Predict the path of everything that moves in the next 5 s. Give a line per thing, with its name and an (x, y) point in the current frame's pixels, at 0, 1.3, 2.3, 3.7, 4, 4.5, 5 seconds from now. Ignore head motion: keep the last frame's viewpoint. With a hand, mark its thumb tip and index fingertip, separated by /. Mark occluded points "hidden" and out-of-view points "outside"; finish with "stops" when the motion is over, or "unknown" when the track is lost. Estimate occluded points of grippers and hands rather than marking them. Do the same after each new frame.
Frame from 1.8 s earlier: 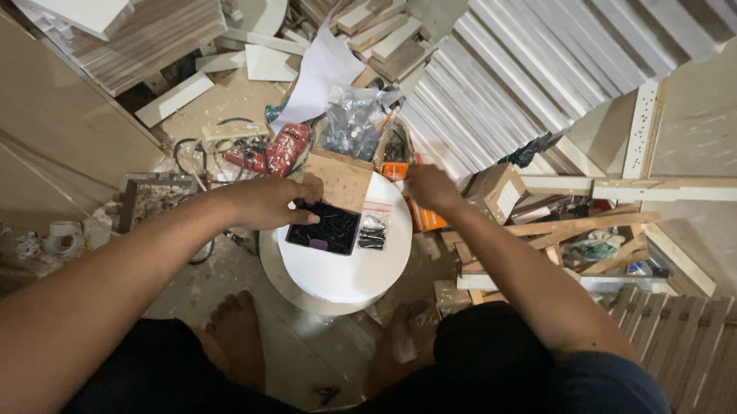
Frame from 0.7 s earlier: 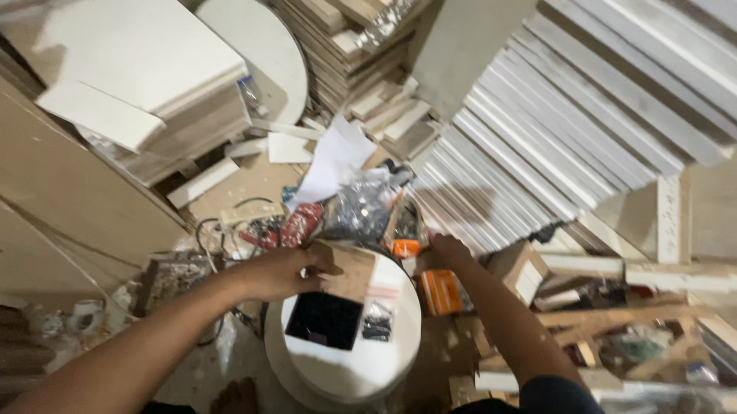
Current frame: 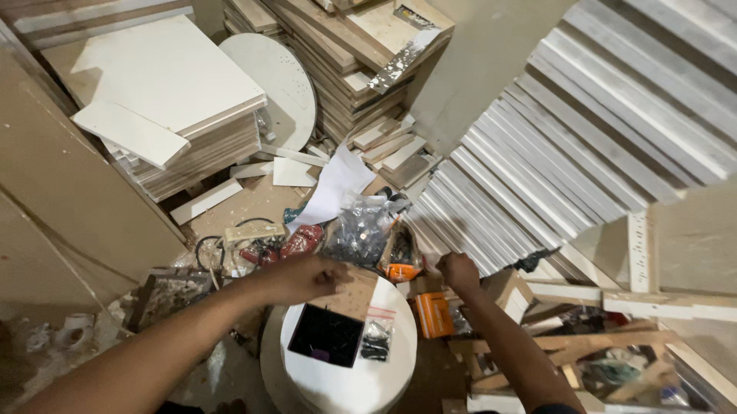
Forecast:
small clear zip bag: (435, 267) (373, 276) (361, 259) (347, 294) (340, 284) (339, 295) (332, 295)
left hand: (338, 288)/(344, 277) (376, 255)/(372, 259) (351, 267)/(350, 248) (362, 325)/(372, 271) (354, 306)/(361, 285) (350, 327)/(361, 286) (345, 316)/(346, 287)
right hand: (441, 264)/(442, 267) (383, 276)/(394, 258) (361, 278)/(368, 256) (344, 308)/(360, 314) (352, 319)/(335, 301) (323, 354)/(330, 325) (322, 343)/(336, 325)

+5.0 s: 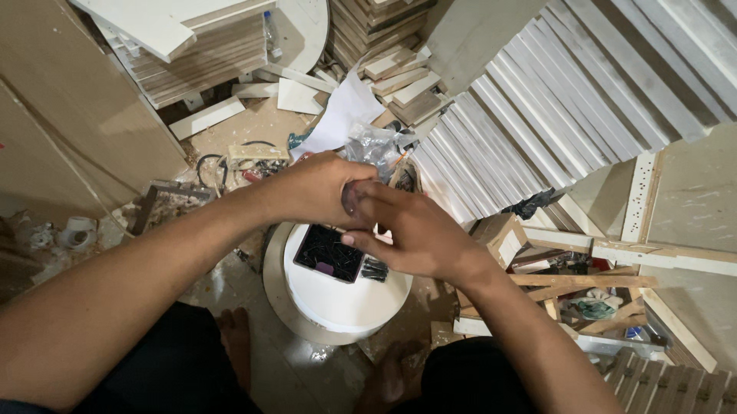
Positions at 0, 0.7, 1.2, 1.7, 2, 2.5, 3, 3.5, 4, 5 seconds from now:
small clear zip bag: (352, 200) (342, 195) (335, 192) (319, 180) (320, 175) (315, 172) (320, 173) (355, 183) (357, 184) (346, 213)
few black screws: hidden hidden hidden hidden hidden (342, 229) (368, 183) (361, 167) (382, 167) (345, 228)
left hand: (361, 225)/(362, 198) (367, 216)/(371, 200) (344, 219)/(351, 199) (336, 205)/(336, 184) (338, 201)/(339, 179) (328, 197)/(329, 175) (334, 199)/(333, 177) (375, 208)/(373, 180) (375, 208)/(375, 183) (372, 195)/(399, 191)
right hand: (347, 238)/(360, 225) (340, 231)/(361, 232) (375, 181)/(369, 182) (324, 253)/(324, 234) (333, 246)/(327, 243) (347, 237)/(345, 231) (370, 187)/(368, 175) (369, 180)/(367, 173) (397, 168)/(389, 155) (373, 192)/(366, 172)

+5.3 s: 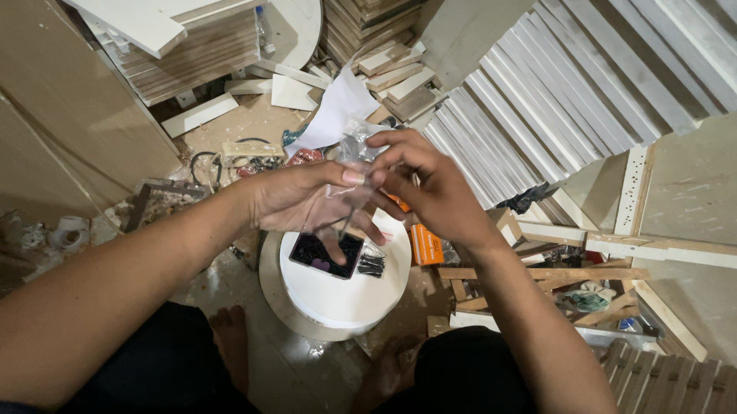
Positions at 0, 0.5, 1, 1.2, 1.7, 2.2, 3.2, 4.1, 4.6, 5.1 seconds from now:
small clear zip bag: (349, 198) (386, 140) (381, 135) (379, 132) (376, 128) (377, 130) (373, 125) (351, 167) (354, 194) (346, 194)
few black screws: (346, 224) (372, 156) (360, 155) (357, 151) (352, 145) (348, 143) (342, 139) hidden hidden hidden
left hand: (358, 176)/(401, 188) (361, 154)/(378, 154) (356, 133)/(368, 140) (351, 129)/(359, 132) (371, 156)/(372, 147) (379, 164)/(382, 158) (341, 115)/(357, 127) (369, 192)/(370, 164) (361, 223)/(371, 182) (350, 218)/(358, 202)
right hand: (377, 179)/(370, 171) (435, 124)/(429, 124) (421, 131)/(414, 129) (420, 132)/(414, 129) (413, 133)/(406, 129) (417, 132)/(410, 127) (413, 138)/(412, 135) (371, 168)/(353, 164) (361, 205)/(359, 199) (353, 196)/(347, 188)

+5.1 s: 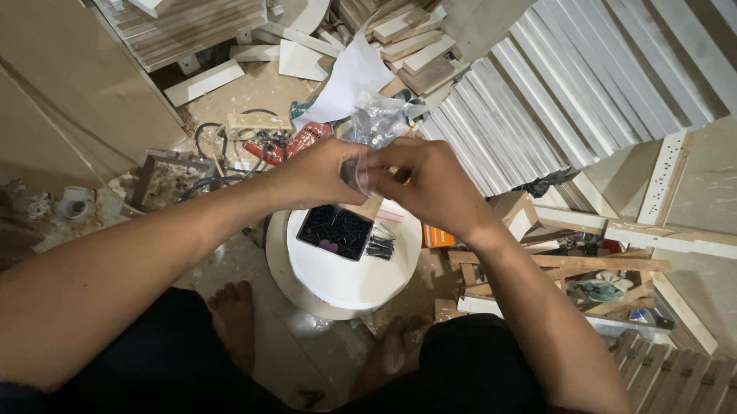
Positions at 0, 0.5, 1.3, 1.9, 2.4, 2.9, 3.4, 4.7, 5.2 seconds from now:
small clear zip bag: (358, 174) (328, 153) (335, 145) (359, 164) (337, 146) (328, 132) (340, 126) (366, 169) (363, 166)
left hand: (362, 200)/(371, 182) (340, 177)/(346, 160) (352, 173)/(355, 151) (371, 196)/(385, 169) (362, 147)/(355, 134) (351, 157)/(347, 138) (365, 157)/(354, 132) (375, 200)/(391, 170) (375, 198)/(385, 173)
right hand: (366, 177)/(360, 168) (333, 225)/(333, 208) (377, 150)/(376, 121) (373, 159)/(367, 130) (336, 231)/(329, 212) (336, 232)/(331, 215) (340, 226)/(337, 219) (375, 152)/(368, 142) (388, 142)/(376, 142)

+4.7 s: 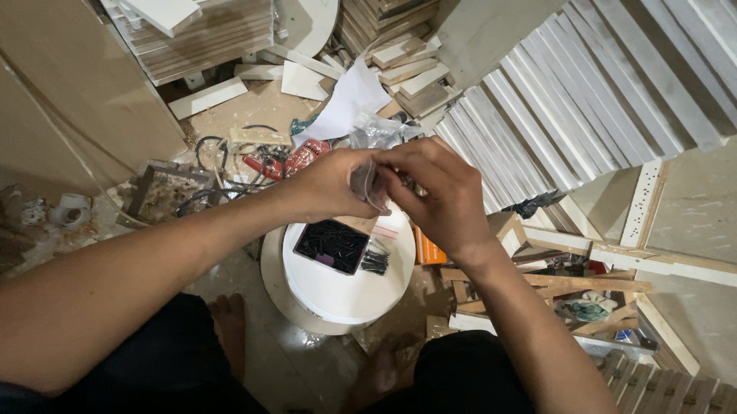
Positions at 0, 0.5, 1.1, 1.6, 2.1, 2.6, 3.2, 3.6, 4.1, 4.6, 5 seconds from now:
small clear zip bag: (367, 184) (365, 181) (355, 163) (342, 151) (334, 146) (364, 169) (361, 173) (346, 152) (346, 159) (342, 153) (361, 170)
left hand: (374, 214)/(390, 186) (374, 213)/(385, 189) (375, 199)/(378, 171) (357, 179)/(360, 155) (352, 173)/(354, 147) (369, 196)/(376, 174) (372, 198)/(381, 173) (359, 188)/(363, 167) (354, 182)/(365, 159) (365, 180)/(357, 157) (386, 197)/(382, 171)
right hand: (378, 169)/(372, 159) (391, 160)/(380, 159) (395, 163)/(384, 153) (331, 240)/(322, 235) (366, 195)/(355, 181) (383, 152)/(396, 121) (364, 161)/(369, 144) (364, 190)/(359, 188) (319, 253)/(319, 250) (378, 172)/(376, 161) (370, 165)/(376, 144)

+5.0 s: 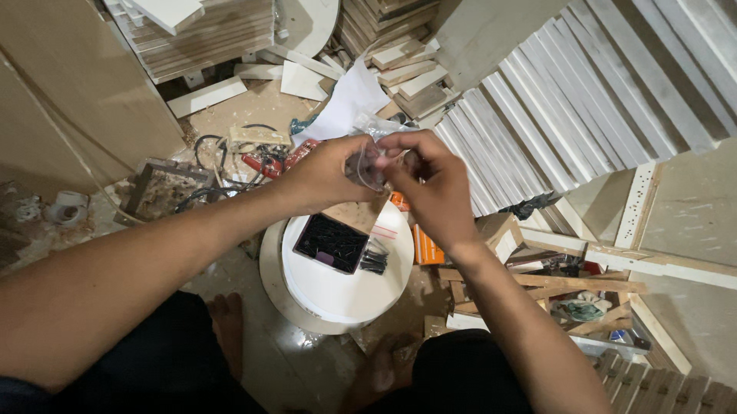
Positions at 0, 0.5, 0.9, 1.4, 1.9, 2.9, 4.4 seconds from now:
small clear zip bag: (365, 168) (346, 157) (336, 154) (336, 154) (360, 172) (328, 146) (366, 166)
left hand: (389, 195)/(385, 169) (362, 181)/(360, 161) (348, 178)/(350, 160) (348, 178)/(348, 160) (370, 195)/(373, 175) (353, 167)/(343, 150) (386, 188)/(387, 161)
right hand: (375, 163)/(380, 143) (332, 239)/(327, 226) (334, 245)/(327, 237) (354, 227)/(350, 214) (378, 166)/(386, 144) (336, 242)/(334, 235) (379, 168)/(380, 164)

